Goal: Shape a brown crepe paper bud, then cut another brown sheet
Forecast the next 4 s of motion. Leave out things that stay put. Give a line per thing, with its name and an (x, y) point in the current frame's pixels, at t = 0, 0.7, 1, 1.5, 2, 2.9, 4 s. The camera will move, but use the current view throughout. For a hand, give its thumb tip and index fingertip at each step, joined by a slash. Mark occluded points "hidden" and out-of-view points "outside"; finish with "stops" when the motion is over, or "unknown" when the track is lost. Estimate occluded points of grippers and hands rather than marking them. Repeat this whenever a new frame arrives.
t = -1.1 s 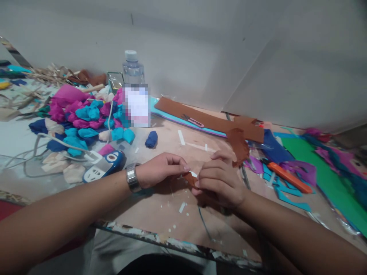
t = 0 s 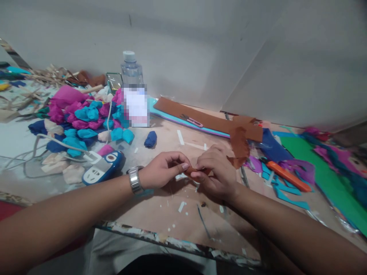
brown crepe paper strip: (190, 171) (197, 167) (197, 169) (199, 166) (199, 166) (190, 171) (192, 161)
left hand: (193, 165)/(189, 170) (192, 174)/(194, 171) (192, 173)/(191, 177) (187, 162)/(189, 163) (187, 165)/(191, 167) (188, 160)/(187, 166) (191, 160)/(183, 166)
right hand: (193, 174)/(197, 171) (188, 166)/(193, 166) (187, 168)/(191, 167) (187, 167)/(191, 165) (185, 172)/(193, 166) (188, 165)/(190, 163) (196, 157)/(198, 157)

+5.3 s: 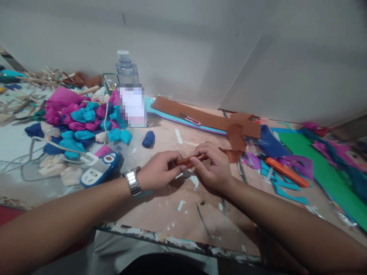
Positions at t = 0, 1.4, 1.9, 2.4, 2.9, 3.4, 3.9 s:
brown crepe paper strip: (187, 162) (193, 165) (190, 166) (196, 164) (198, 164) (195, 163) (187, 168)
left hand: (187, 168)/(180, 171) (186, 162)/(185, 160) (186, 164)/(187, 163) (186, 160)/(185, 163) (189, 163)/(183, 162) (186, 162)/(186, 160) (185, 158)/(184, 157)
right hand: (191, 157)/(195, 160) (184, 165)/(187, 163) (183, 168)/(189, 163) (186, 164)/(189, 163) (185, 163)/(190, 163) (184, 164)/(191, 163) (186, 162)/(192, 163)

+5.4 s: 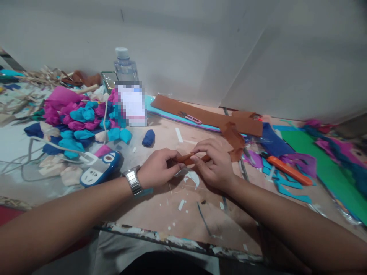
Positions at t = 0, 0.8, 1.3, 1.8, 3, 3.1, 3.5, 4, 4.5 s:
brown crepe paper strip: (188, 160) (197, 162) (200, 163) (200, 163) (190, 166) (189, 166) (199, 165) (198, 164) (186, 162)
left hand: (183, 165)/(183, 165) (186, 159)/(184, 156) (184, 158)/(186, 158) (186, 161)/(187, 158) (186, 157)/(186, 150) (186, 157)/(186, 151) (189, 161)/(187, 156) (188, 160)/(190, 152) (189, 172)/(191, 147)
right hand: (192, 156)/(193, 155) (184, 163)/(190, 161) (188, 160)/(190, 160) (188, 159)/(190, 160) (184, 161)/(190, 159) (185, 160)/(191, 159) (186, 161)/(191, 162) (185, 162)/(189, 159) (189, 159)/(192, 156)

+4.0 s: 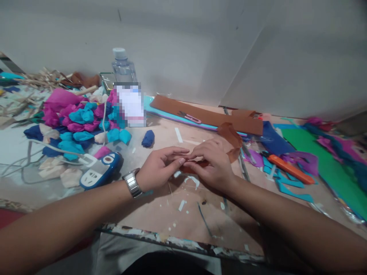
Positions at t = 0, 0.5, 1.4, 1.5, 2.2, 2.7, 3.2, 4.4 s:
brown crepe paper strip: (198, 164) (186, 163) (193, 163) (193, 163) (194, 166) (197, 164) (188, 168) (189, 168)
left hand: (188, 160)/(190, 152) (188, 172)/(190, 147) (183, 163)/(187, 148) (185, 164)/(186, 148) (184, 157)/(184, 154) (185, 160)/(185, 157) (185, 158)/(183, 156) (184, 157)/(183, 154)
right hand: (184, 162)/(188, 160) (188, 159)/(192, 156) (182, 168)/(188, 162) (182, 169)/(189, 163) (185, 163)/(189, 160) (187, 160)/(190, 161) stops

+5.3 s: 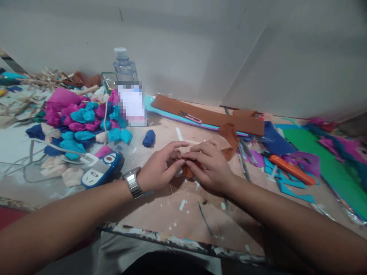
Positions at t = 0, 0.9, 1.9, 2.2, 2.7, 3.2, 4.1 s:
brown crepe paper strip: (189, 170) (186, 162) (189, 159) stops
left hand: (184, 161)/(190, 145) (180, 171)/(189, 153) (183, 158)/(178, 162) (185, 158)/(181, 165) (184, 161)/(180, 164) stops
right hand: (188, 161)/(181, 156) (191, 158)/(189, 157) (196, 156)/(195, 155) stops

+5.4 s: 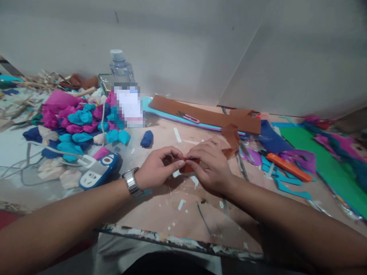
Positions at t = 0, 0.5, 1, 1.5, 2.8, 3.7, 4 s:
left hand: (187, 162)/(183, 161) (184, 161)/(186, 158) (184, 161)/(186, 159) (184, 162)/(185, 160) (184, 161)/(185, 158) (183, 160)/(184, 153) (185, 164)/(187, 146)

